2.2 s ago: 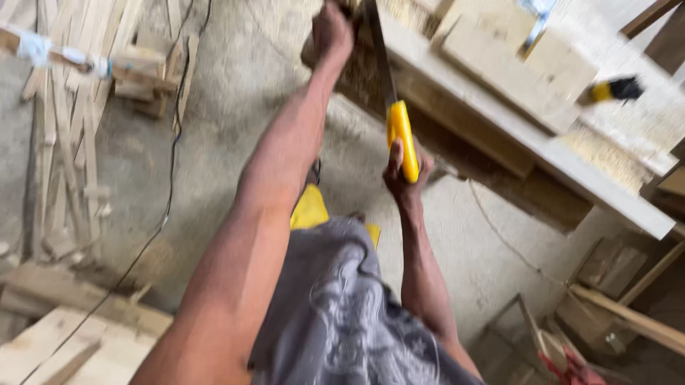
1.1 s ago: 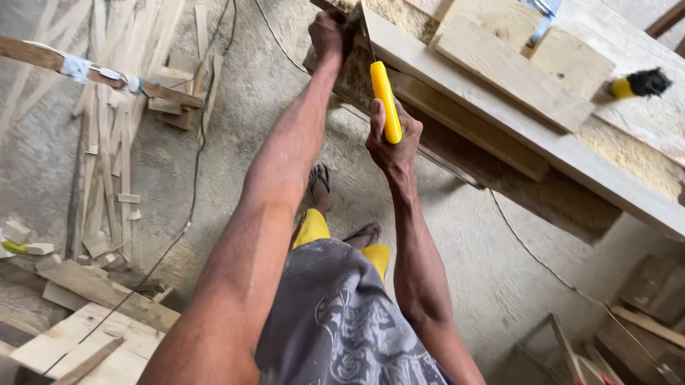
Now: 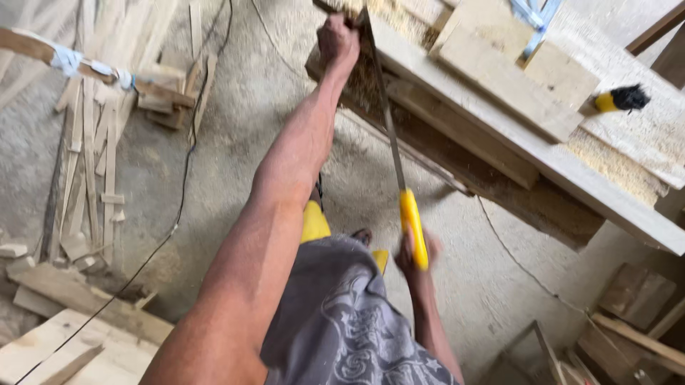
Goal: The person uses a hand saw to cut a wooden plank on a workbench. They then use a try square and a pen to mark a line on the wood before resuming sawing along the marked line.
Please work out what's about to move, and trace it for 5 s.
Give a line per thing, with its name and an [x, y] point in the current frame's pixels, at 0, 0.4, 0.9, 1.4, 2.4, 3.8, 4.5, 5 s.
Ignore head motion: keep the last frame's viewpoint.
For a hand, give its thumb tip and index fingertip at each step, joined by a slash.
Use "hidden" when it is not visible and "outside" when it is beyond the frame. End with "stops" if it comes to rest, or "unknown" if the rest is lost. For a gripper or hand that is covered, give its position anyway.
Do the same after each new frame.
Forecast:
hand saw with yellow handle: [401, 176] [401, 193] [377, 48] [390, 82] [403, 194] [407, 210] [410, 217] [396, 138]
left hand: [350, 18]/[354, 11] [341, 10]/[347, 16] [341, 10]/[346, 22] [340, 10]/[348, 10] [347, 19]/[347, 10] [339, 1]/[346, 8] [351, 32]/[354, 22] [352, 10]/[352, 10]
right hand: [404, 225]/[402, 233] [407, 237]/[406, 233] [385, 109]/[381, 111] [393, 143]/[393, 141] [410, 243]/[407, 244] [418, 273]/[414, 275] [418, 285]/[415, 289] [399, 189]/[399, 187]

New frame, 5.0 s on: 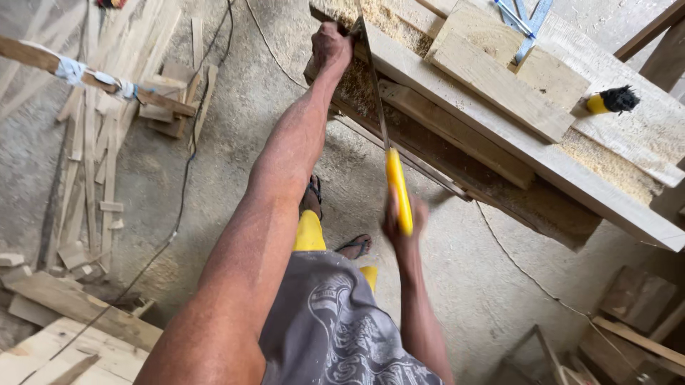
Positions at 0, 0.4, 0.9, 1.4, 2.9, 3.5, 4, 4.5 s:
hand saw with yellow handle: [387, 144] [379, 71] [403, 211] [398, 198] [404, 216] [402, 226] [383, 104] [377, 60]
left hand: [343, 29]/[343, 29] [322, 21]/[332, 22] [344, 40]/[343, 26] [345, 43]/[345, 34] [344, 43]/[348, 36] [345, 42]/[348, 44] [334, 29]/[343, 36] [341, 39]/[338, 36]
right hand: [392, 193]/[392, 192] [384, 137]/[382, 133] [408, 266]/[405, 268] [406, 250]/[401, 248] [409, 271]/[407, 274] [414, 301]/[409, 307] [384, 154]/[383, 151] [383, 106]/[378, 113]

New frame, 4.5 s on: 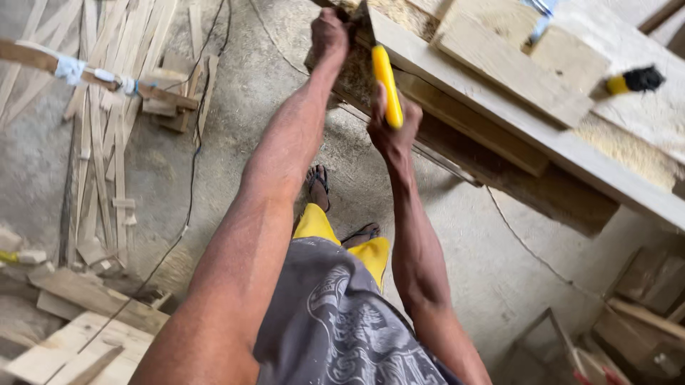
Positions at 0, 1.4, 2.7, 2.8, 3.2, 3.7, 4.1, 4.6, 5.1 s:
hand saw with yellow handle: [377, 48] [376, 60] [365, 20] [380, 71] [387, 139] [401, 224] [377, 60] [384, 77] [363, 41]
left hand: [340, 23]/[337, 21] [338, 30]/[340, 25] [342, 17]/[347, 28] [327, 13]/[341, 21] [341, 24]/[344, 20] [340, 23]/[342, 17] [327, 15]/[341, 30] [345, 18]/[349, 15] [339, 22]/[346, 41]
right hand: [383, 96]/[377, 104] [383, 109]/[378, 118] [374, 81]/[374, 96] [384, 127]/[387, 131] [391, 198]/[390, 195] [409, 289]/[407, 292] [381, 117]/[378, 131] [391, 160]/[390, 165] [370, 105]/[370, 101]

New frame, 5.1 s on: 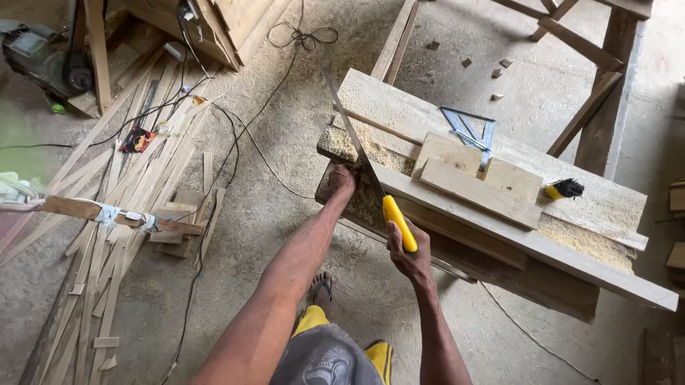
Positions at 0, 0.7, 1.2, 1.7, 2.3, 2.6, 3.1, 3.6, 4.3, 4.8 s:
hand saw with yellow handle: [379, 187] [404, 254] [431, 332] [406, 261] [384, 202] [427, 312] [419, 300] [395, 215] [399, 232] [382, 192]
left hand: [345, 166]/[351, 176] [346, 172]/[344, 171] [351, 170]/[348, 171] [351, 169]/[346, 165] [349, 174]/[346, 167] [349, 175]/[347, 167] [349, 167]/[347, 166] [351, 173]/[349, 168] [346, 167]/[351, 169] [339, 163]/[341, 166]
right hand: [391, 229]/[388, 225] [414, 293]/[414, 289] [446, 380]/[449, 382] [420, 316]/[421, 315] [396, 247]/[397, 252] [443, 375]/[442, 372] [432, 351]/[434, 351] [407, 273]/[408, 276] [410, 278]/[410, 283] [395, 238]/[395, 245]

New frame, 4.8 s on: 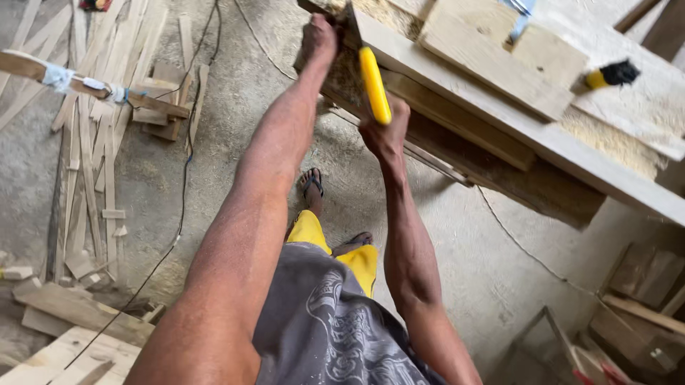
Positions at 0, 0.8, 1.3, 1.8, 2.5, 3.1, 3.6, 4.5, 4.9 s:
hand saw with yellow handle: [364, 49] [378, 93] [361, 50] [387, 164] [375, 102] [384, 143] [400, 219] [372, 71] [391, 196]
left hand: [324, 18]/[326, 23] [331, 25]/[332, 23] [333, 32]/[333, 31] [338, 30]/[337, 28] [336, 24]/[337, 28] [338, 26]/[336, 27] [337, 26]/[338, 34] [336, 28]/[333, 22] [341, 35]/[338, 31]
right hand: [374, 114]/[373, 123] [384, 157]/[382, 161] [376, 112]/[373, 116] [393, 210]/[393, 214] [384, 162]/[385, 163] [390, 201]/[390, 201] [406, 282]/[406, 283] [378, 141]/[380, 146] [394, 251]/[394, 254]

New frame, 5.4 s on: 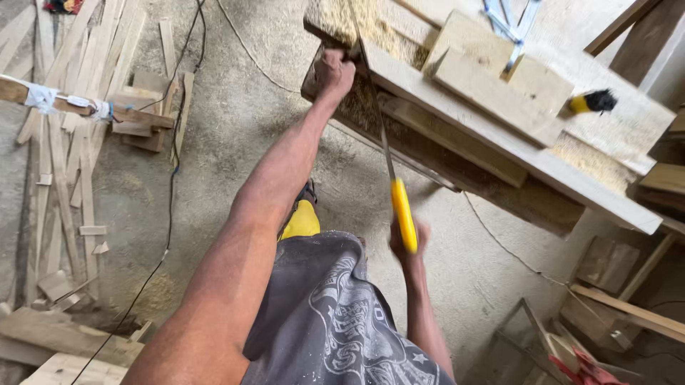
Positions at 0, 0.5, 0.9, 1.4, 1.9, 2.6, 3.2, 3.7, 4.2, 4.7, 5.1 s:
hand saw with yellow handle: [391, 169] [381, 103] [392, 136] [411, 147] [401, 106] [550, 94] [684, 207] [544, 306] [515, 332] [480, 322] [511, 300]
long narrow wooden plank: [510, 141] [510, 141] [510, 141] [510, 141] [510, 141] [510, 141] [510, 141] [510, 141] [510, 141] [476, 122] [467, 117]
small wood offcut: hidden hidden hidden [345, 45] [338, 41] outside hidden hidden hidden hidden hidden
left hand: [345, 59]/[342, 58] [346, 61]/[343, 55] [348, 66]/[344, 67] [337, 57]/[337, 41] [332, 48]/[326, 29] outside unknown
right hand: [396, 207]/[395, 210] [384, 162]/[385, 169] [400, 192]/[400, 196] [422, 201]/[422, 195] [408, 152]/[409, 148] [492, 202]/[491, 200] [569, 266]/[588, 259] [474, 309]/[475, 308] [474, 339]/[467, 339] [468, 326]/[465, 326] [500, 301]/[495, 300]

